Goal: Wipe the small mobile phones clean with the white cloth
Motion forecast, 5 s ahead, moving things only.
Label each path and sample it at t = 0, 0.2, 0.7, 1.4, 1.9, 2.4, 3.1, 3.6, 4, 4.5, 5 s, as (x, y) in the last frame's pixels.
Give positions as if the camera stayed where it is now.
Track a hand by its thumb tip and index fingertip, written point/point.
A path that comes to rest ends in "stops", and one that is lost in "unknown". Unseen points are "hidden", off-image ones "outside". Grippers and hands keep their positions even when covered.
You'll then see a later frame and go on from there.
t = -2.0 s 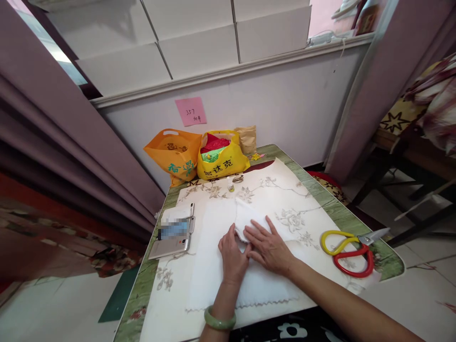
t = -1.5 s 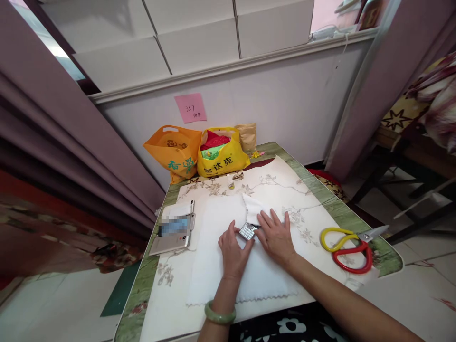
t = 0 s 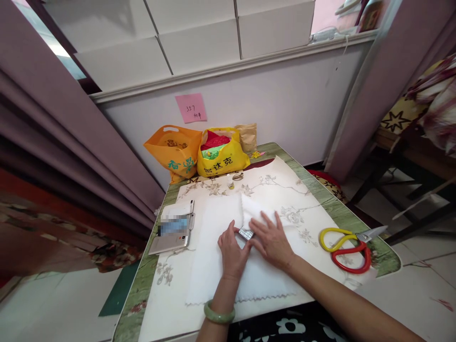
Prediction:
small silver keypad phone: (247, 233) (247, 230) (248, 229) (249, 226) (249, 227) (238, 244) (245, 225) (244, 226) (245, 224) (245, 224) (240, 233)
left hand: (248, 239)/(234, 222) (248, 239)/(234, 222) (249, 239)/(235, 222) (243, 239)/(240, 229) (241, 238)/(242, 236) stops
right hand: (251, 239)/(247, 224) (253, 236)/(250, 223) (256, 231)/(252, 218) (270, 213)/(267, 215) (268, 211)/(268, 215) (249, 240)/(243, 241) (261, 222)/(253, 208) (261, 223)/(254, 211) (261, 219)/(253, 209) (260, 216)/(257, 207) (251, 228)/(242, 221)

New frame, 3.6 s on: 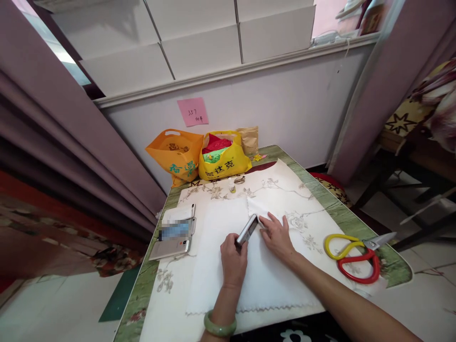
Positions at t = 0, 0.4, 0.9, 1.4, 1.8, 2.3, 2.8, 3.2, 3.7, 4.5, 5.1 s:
small silver keypad phone: (247, 231) (247, 229) (247, 229) (242, 238) (241, 243) (244, 235) (247, 228) (245, 232) (239, 242) (237, 242) (244, 233)
left hand: (244, 242)/(241, 241) (244, 242)/(242, 242) (244, 242)/(242, 242) (244, 242)/(243, 242) (243, 243)/(243, 243) (244, 243)/(242, 243) (243, 242)/(240, 233) (243, 238)/(237, 233) (243, 246)/(230, 226) stops
right hand: (264, 228)/(257, 216) (264, 224)/(255, 213) (263, 221)/(259, 212) (254, 233)/(244, 226) (250, 246)/(238, 235) (259, 239)/(243, 225) (261, 229)/(255, 214) (266, 220)/(265, 220) (253, 242)/(239, 238) (253, 242)/(237, 237) (264, 236)/(250, 224)

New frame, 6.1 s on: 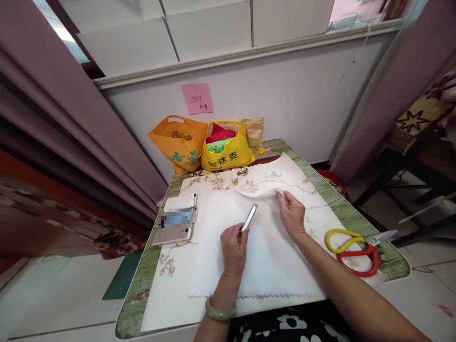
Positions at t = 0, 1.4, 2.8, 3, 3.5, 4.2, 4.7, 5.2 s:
small silver keypad phone: (249, 219) (243, 226) hidden (245, 229) (252, 230) (246, 239) (250, 221) (248, 224)
white cloth with zigzag edge: (251, 245) (245, 248) (241, 249) (243, 249) (252, 249) (244, 249) (248, 245) (247, 244)
left hand: (246, 230)/(245, 226) (243, 232)/(243, 227) (247, 234)/(247, 225) (244, 233)/(243, 223) (249, 239)/(245, 218) (252, 238)/(240, 215) stops
right hand: (277, 196)/(277, 195) (252, 222)/(245, 212) (254, 237)/(243, 224) (257, 233)/(248, 218) (286, 201)/(287, 215) (251, 242)/(243, 227) (258, 231)/(252, 212) (260, 213)/(254, 201)

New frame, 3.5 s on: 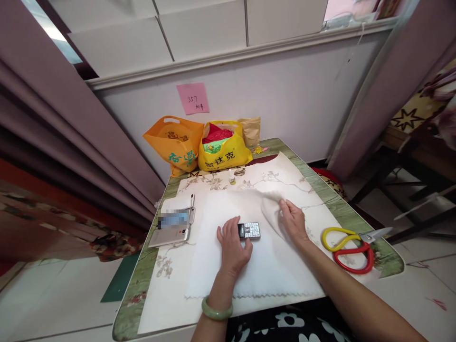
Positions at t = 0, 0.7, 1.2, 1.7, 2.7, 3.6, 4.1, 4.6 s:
small silver keypad phone: (249, 230) (243, 239) (247, 221) (245, 224) (243, 223) (237, 227) (237, 229) (245, 221)
white cloth with zigzag edge: (249, 249) (241, 250) (244, 245) (244, 244) (242, 245) (240, 246) (240, 246) (245, 244)
left hand: (246, 239)/(242, 219) (249, 238)/(237, 215) (246, 233)/(235, 216) (247, 235)/(236, 215) (244, 234)/(231, 214) (243, 235)/(232, 216) (242, 234)/(236, 221) (243, 232)/(236, 220)
right hand: (283, 201)/(284, 214) (248, 243)/(239, 227) (255, 231)/(249, 212) (256, 213)/(251, 202) (249, 234)/(245, 212) (249, 243)/(241, 220) (249, 239)/(240, 221) (255, 226)/(249, 209)

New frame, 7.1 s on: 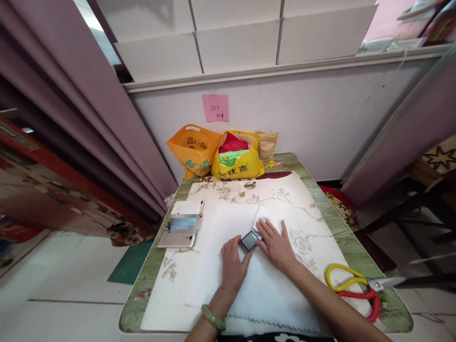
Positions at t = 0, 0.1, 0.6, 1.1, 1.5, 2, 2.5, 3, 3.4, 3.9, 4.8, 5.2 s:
small silver keypad phone: (251, 240) (253, 239) (252, 227) (241, 234) (241, 232) (241, 235) (247, 229) (249, 228) (248, 225) (246, 229) (244, 228) (242, 227)
left hand: (247, 253)/(241, 238) (246, 254)/(241, 238) (246, 241)/(244, 229) (244, 243)/(239, 227) (244, 242)/(239, 229) (243, 237)/(244, 235) (244, 237)/(244, 235) (247, 238)/(247, 234) (243, 237)/(244, 232) (244, 237)/(245, 232) (235, 234)/(236, 229) (242, 241)/(236, 226)
right hand: (256, 243)/(255, 225) (261, 241)/(262, 223) (272, 233)/(268, 223) (251, 246)/(243, 235) (256, 245)/(244, 233) (260, 237)/(246, 226) (261, 230)/(250, 218) (263, 223)/(256, 210) (264, 223)/(257, 211) (259, 227)/(248, 214) (255, 228)/(249, 219) (250, 232)/(249, 216)

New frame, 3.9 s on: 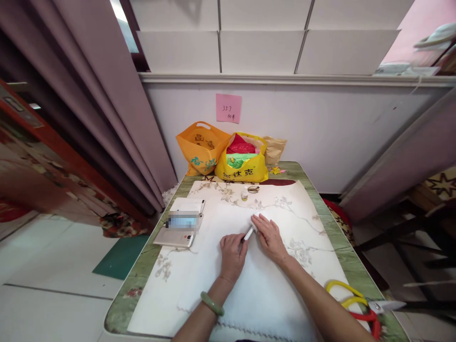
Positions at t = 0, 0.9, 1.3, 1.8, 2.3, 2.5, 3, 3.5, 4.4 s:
small silver keypad phone: (249, 234) (246, 232) (244, 231) (245, 231) (246, 231) (238, 240) (244, 237) (243, 227) (250, 230)
left hand: (246, 242)/(248, 237) (237, 237)/(238, 232) (243, 245)/(239, 229) (245, 244)/(239, 230) (245, 244)/(239, 230) (244, 246)/(238, 230) (243, 244)/(242, 232) (244, 240)/(243, 239) (247, 244)/(247, 236)
right hand: (262, 232)/(252, 218) (258, 233)/(253, 224) (252, 237)/(252, 220) (254, 235)/(255, 218) (254, 235)/(255, 218) (245, 251)/(239, 233) (249, 250)/(247, 230) (247, 250)/(244, 229) (266, 226)/(263, 223)

